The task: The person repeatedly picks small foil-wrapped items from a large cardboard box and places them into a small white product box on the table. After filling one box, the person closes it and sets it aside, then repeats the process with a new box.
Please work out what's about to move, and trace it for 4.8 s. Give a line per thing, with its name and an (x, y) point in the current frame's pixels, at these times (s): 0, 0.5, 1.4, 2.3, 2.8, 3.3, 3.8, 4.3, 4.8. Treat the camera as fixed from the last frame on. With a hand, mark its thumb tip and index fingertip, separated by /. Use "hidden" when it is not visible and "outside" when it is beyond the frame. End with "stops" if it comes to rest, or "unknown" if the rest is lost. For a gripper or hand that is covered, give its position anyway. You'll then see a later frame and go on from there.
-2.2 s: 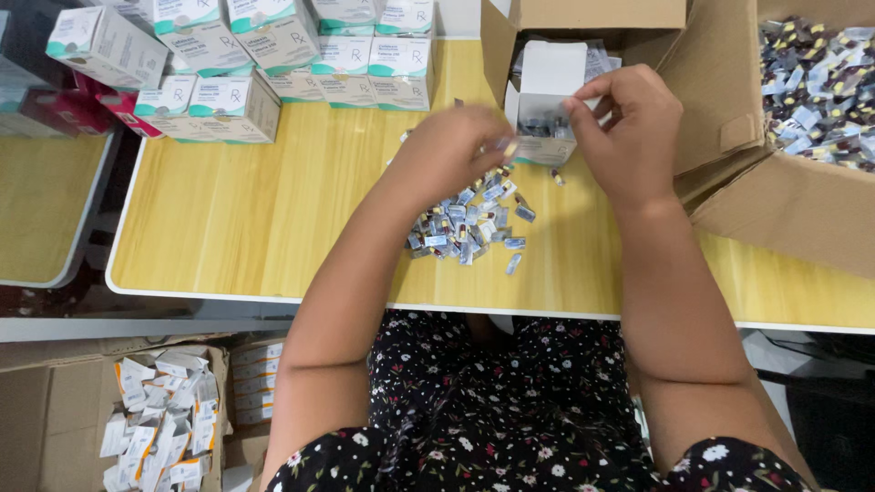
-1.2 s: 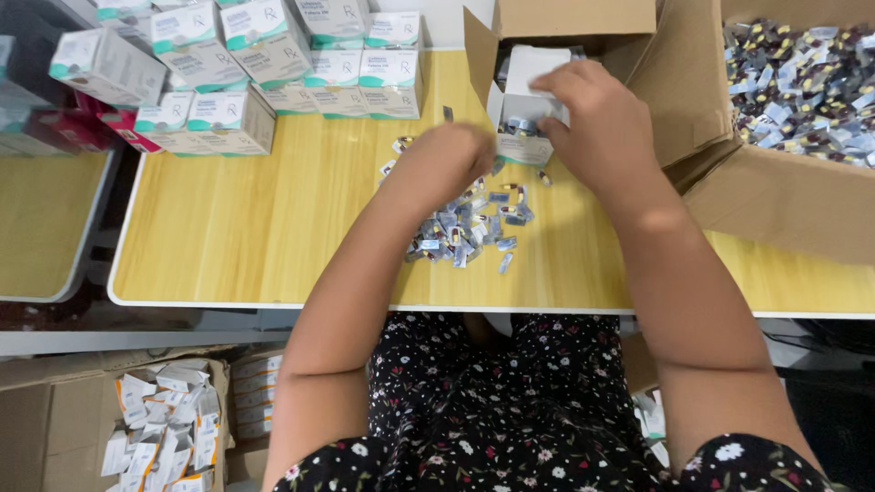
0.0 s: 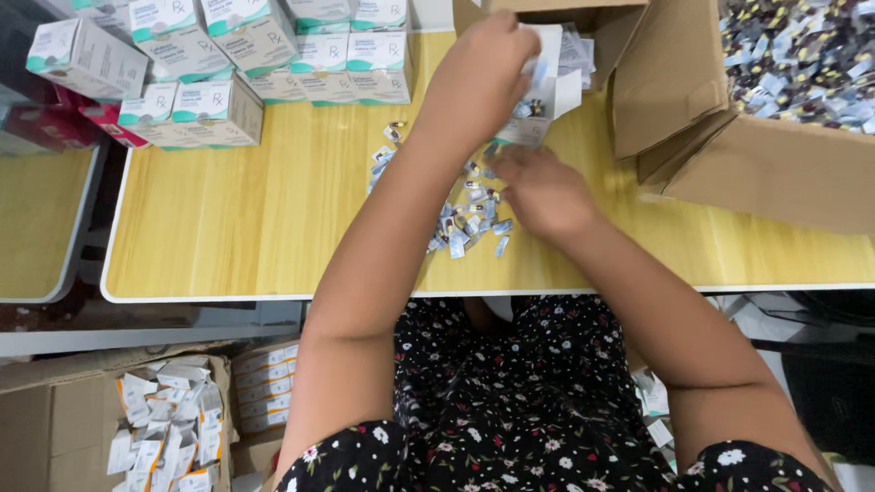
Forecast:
left hand: (531, 71)/(527, 55) (472, 234)/(464, 221) (476, 206)/(482, 196) (463, 217)/(474, 206) (484, 189)/(484, 186) (511, 98)/(525, 92) (415, 206)/(423, 183) (487, 150)/(481, 146) (483, 109)/(496, 98)
right hand: (510, 193)/(493, 163) (555, 110)/(553, 107) (521, 134)/(523, 123) (501, 205)/(495, 199) (537, 108)/(547, 93) (488, 183)/(483, 171) (461, 209)/(457, 198) (545, 80)/(541, 75) (569, 96)/(558, 77)

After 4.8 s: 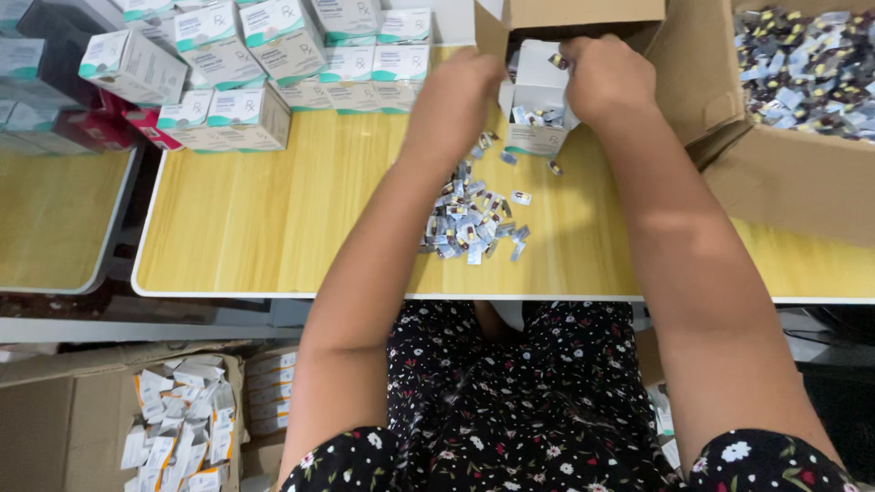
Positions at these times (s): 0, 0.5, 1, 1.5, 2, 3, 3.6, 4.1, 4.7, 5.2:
left hand: (487, 88)/(501, 75) (455, 125)/(465, 95) (453, 150)/(457, 136) (492, 81)/(480, 69) (450, 160)/(446, 129) (485, 177)/(493, 169) (512, 107)/(518, 99) (474, 123)/(474, 106) (436, 205)/(435, 170) (429, 184)/(437, 173)
right hand: (578, 71)/(566, 51) (565, 84)/(548, 86) (483, 208)/(479, 185) (496, 199)/(482, 190) (565, 102)/(565, 88) (527, 184)/(513, 175) (532, 140)/(530, 135) (517, 186)/(486, 159) (558, 113)/(554, 100) (483, 204)/(472, 193)

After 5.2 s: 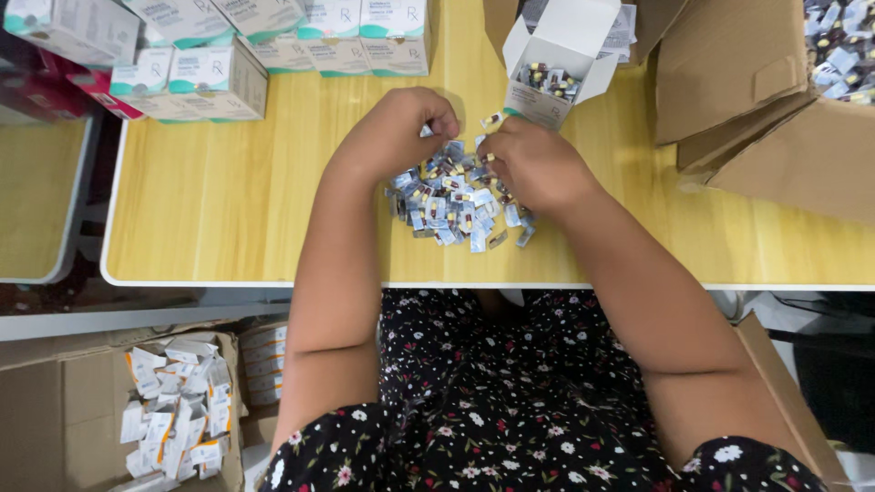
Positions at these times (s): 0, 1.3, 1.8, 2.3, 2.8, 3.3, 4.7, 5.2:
open white and teal medicine box: (554, 71) (554, 71) (554, 71) (529, 78) (518, 79) (551, 87) stops
left hand: (439, 145)/(449, 133) (450, 154)/(442, 110) (452, 160)/(460, 151) (473, 148)/(471, 139) (470, 143)/(470, 136) (454, 140)/(470, 129) (492, 164)/(489, 153) (488, 150)/(499, 97)
right hand: (496, 169)/(484, 157) (504, 185)/(481, 144) (502, 160)/(493, 140) (490, 148)/(493, 111) (506, 133)/(503, 115) (490, 204)/(483, 191) (559, 84)/(581, 67) (575, 73)/(585, 42)

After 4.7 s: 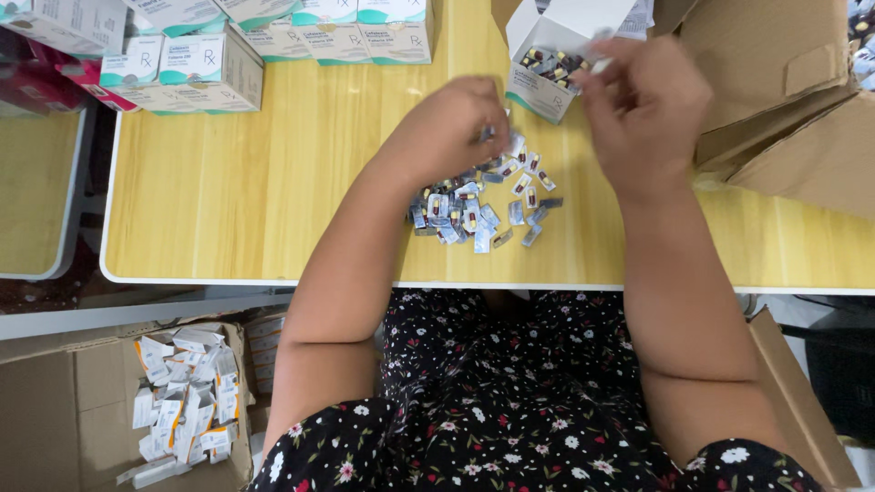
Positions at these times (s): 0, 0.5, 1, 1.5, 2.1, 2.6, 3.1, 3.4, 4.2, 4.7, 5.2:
left hand: (503, 153)/(499, 142) (498, 138)/(510, 84) (483, 142)/(486, 129) (480, 137)/(493, 124) (558, 54)/(561, 40) (522, 77)/(531, 69) (475, 160)/(495, 140) (499, 137)/(511, 129) (559, 67)/(558, 60) (519, 92)/(517, 81) (493, 168)/(513, 141)
right hand: (574, 69)/(597, 51) (592, 57)/(604, 24) (512, 172)/(508, 142) (589, 57)/(594, 47) (510, 153)/(500, 121) (526, 155)/(512, 153) (565, 105)/(568, 87) (537, 172)/(533, 149) (619, 54)/(621, 45) (568, 111)/(568, 94) (522, 179)/(517, 149)

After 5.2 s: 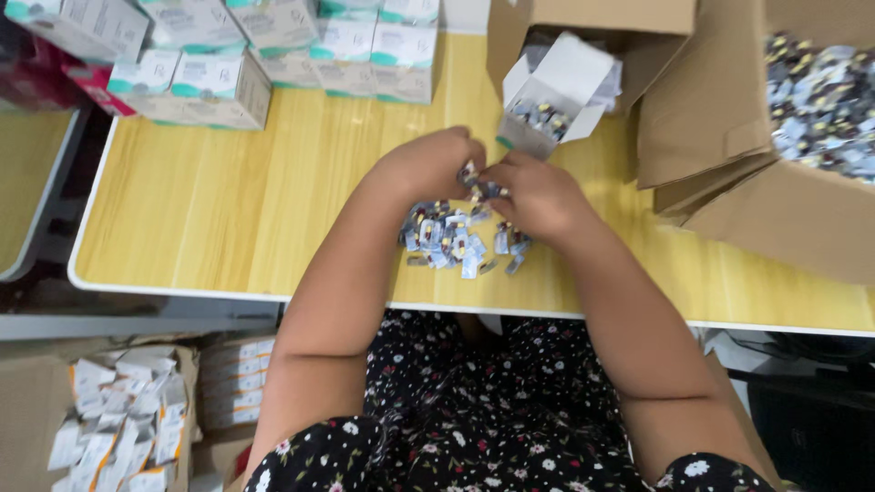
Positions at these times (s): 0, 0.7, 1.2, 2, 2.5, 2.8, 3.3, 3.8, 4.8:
small heap of foil-wrapped capsules: (458, 231) (458, 231) (458, 231) (458, 231) (458, 231) (435, 238) (476, 210) (467, 213) (422, 207)
left hand: (460, 196)/(478, 172) (457, 166)/(471, 155) (491, 127)/(496, 111) (514, 93)/(520, 79) (413, 217)/(413, 139) (408, 306)/(420, 184) (485, 240)/(492, 194) (498, 194)/(499, 173) (492, 103)/(498, 87)
right hand: (488, 205)/(482, 179) (550, 105)/(558, 70) (513, 88)/(514, 71) (555, 47)/(560, 43) (503, 264)/(487, 201) (520, 266)/(503, 210) (509, 209)/(505, 191) (509, 206)/(508, 177) (541, 78)/(552, 61)

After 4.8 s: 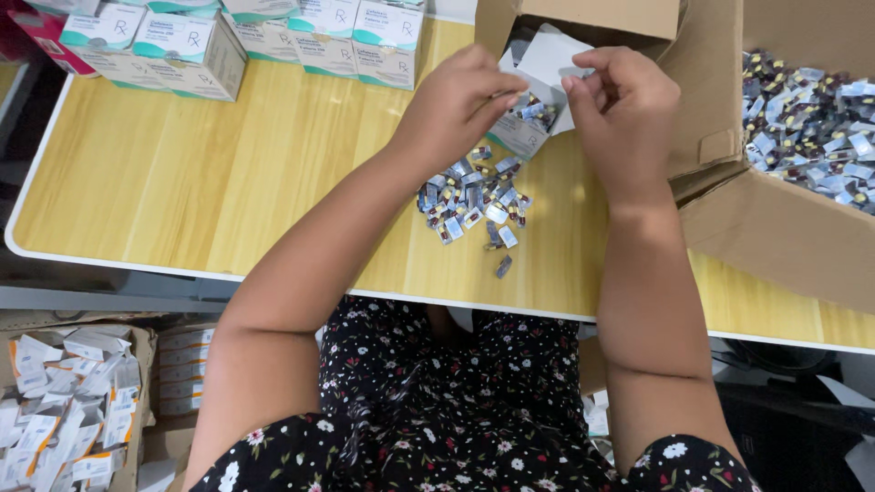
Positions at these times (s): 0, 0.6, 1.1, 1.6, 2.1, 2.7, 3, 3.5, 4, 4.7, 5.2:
left hand: (515, 97)/(521, 81) (451, 146)/(465, 125) (446, 150)/(451, 141) (466, 121)/(467, 112) (464, 96)/(469, 88) (449, 134)/(451, 130) (458, 124)/(460, 116) (501, 84)/(504, 61) (452, 137)/(448, 128) (514, 106)/(509, 99) (473, 154)/(476, 143)
right hand: (565, 75)/(578, 58) (516, 169)/(493, 150) (548, 98)/(548, 80) (479, 197)/(478, 183) (553, 88)/(564, 56) (485, 167)/(487, 168) (509, 125)/(516, 125) (511, 163)/(506, 144) (526, 131)/(528, 130) (526, 171)/(525, 162) (558, 100)/(572, 89)

